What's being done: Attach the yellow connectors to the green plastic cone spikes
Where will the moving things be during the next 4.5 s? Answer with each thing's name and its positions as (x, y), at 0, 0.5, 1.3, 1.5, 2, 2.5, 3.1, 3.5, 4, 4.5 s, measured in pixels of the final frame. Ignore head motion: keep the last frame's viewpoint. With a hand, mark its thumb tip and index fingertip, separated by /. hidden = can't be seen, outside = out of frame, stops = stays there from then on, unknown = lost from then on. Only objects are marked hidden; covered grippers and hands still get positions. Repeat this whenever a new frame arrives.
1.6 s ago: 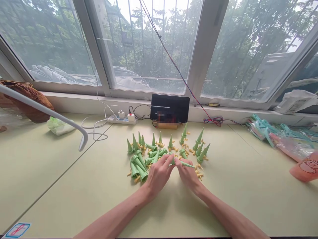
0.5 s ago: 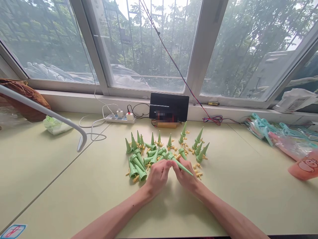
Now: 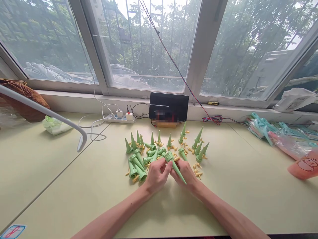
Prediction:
green plastic cone spike: (176, 169) (174, 168) (171, 166) (171, 166) (171, 165) (171, 164) (171, 164) (171, 162) stops
left hand: (171, 161)/(167, 173) (170, 161)/(164, 172) (170, 160)/(166, 167) (170, 161)/(165, 167) (170, 161)/(165, 167) (171, 161)/(165, 168) (172, 161)/(171, 167) (173, 162)/(172, 167) (171, 163)/(170, 169) (168, 163)/(167, 169)
right hand: (168, 167)/(172, 169) (167, 174)/(170, 172) (166, 185)/(178, 176) (165, 191)/(179, 177) (164, 189)/(175, 174) (165, 180)/(177, 174) (166, 176)/(178, 173) (167, 172)/(178, 172) (167, 172)/(178, 172) (167, 171)/(181, 171)

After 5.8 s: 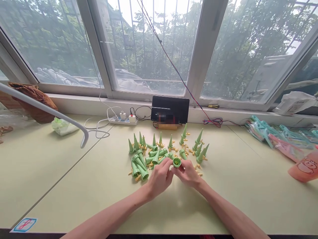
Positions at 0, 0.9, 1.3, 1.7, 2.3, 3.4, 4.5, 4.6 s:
green plastic cone spike: (177, 163) (169, 160) (168, 166) (165, 166) (167, 167) (168, 164) (170, 161) (170, 161)
yellow connector: hidden (175, 156) (174, 159) (171, 160) (171, 164) stops
left hand: (171, 167)/(174, 171) (171, 157)/(172, 161) (170, 159)/(168, 166) (167, 158)/(167, 167) (169, 160)/(168, 168) (170, 160)/(169, 167) (171, 162)/(169, 169) (171, 162)/(169, 169)
right hand: (172, 169)/(183, 171) (178, 160)/(179, 163) (176, 162)/(173, 158) (174, 163)/(171, 161) (175, 164)/(173, 168) (173, 158)/(174, 168) (174, 161)/(178, 167) (174, 161)/(178, 167)

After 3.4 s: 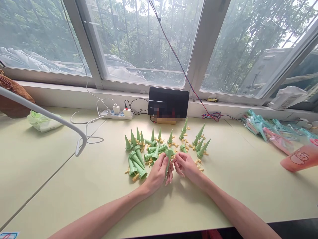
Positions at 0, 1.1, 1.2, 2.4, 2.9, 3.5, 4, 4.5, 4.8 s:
green plastic cone spike: (168, 161) (170, 158) (170, 158) (169, 160) (169, 160) (171, 166) (170, 170) stops
left hand: (171, 157)/(170, 163) (172, 159)/(169, 166) (172, 159)/(169, 166) (172, 158)/(170, 166) (172, 157)/(171, 167) (174, 159)/(175, 174) stops
right hand: (175, 155)/(175, 164) (175, 158)/(179, 163) (175, 157)/(179, 163) (172, 160)/(174, 167) (173, 160)/(176, 167) (174, 160)/(179, 168) (172, 164)/(178, 168) stops

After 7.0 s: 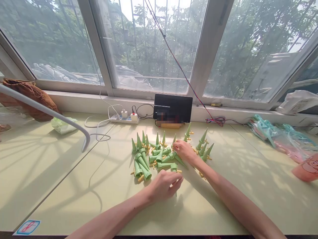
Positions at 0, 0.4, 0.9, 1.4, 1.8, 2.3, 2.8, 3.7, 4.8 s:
left hand: (179, 179)/(178, 187) (181, 178)/(177, 187) (175, 172)/(180, 167) (177, 172)/(179, 172) (176, 170)/(175, 173) (175, 173)/(177, 169) (173, 166)/(175, 169) (175, 171)/(178, 164) (173, 167)/(177, 166)

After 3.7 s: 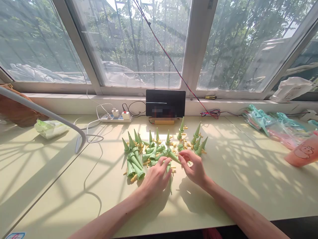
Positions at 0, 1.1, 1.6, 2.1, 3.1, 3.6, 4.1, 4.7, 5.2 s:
yellow connector: (173, 170) (172, 163) stops
right hand: (180, 157)/(179, 157) (177, 159)/(176, 160) (177, 159)/(177, 162) (177, 159)/(177, 161) (176, 165)/(174, 164) (175, 165)/(174, 164) (175, 165)/(175, 168) (174, 166)/(181, 174) (174, 166)/(174, 166)

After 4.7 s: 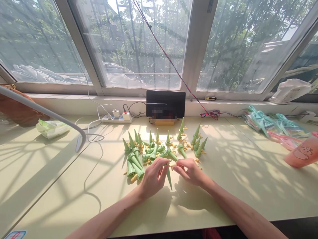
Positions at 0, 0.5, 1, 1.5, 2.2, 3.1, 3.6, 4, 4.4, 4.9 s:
right hand: (174, 166)/(181, 174) (174, 166)/(174, 167) (174, 166)/(174, 166) (175, 165)/(175, 170) (174, 165)/(175, 171) (175, 164)/(175, 164) stops

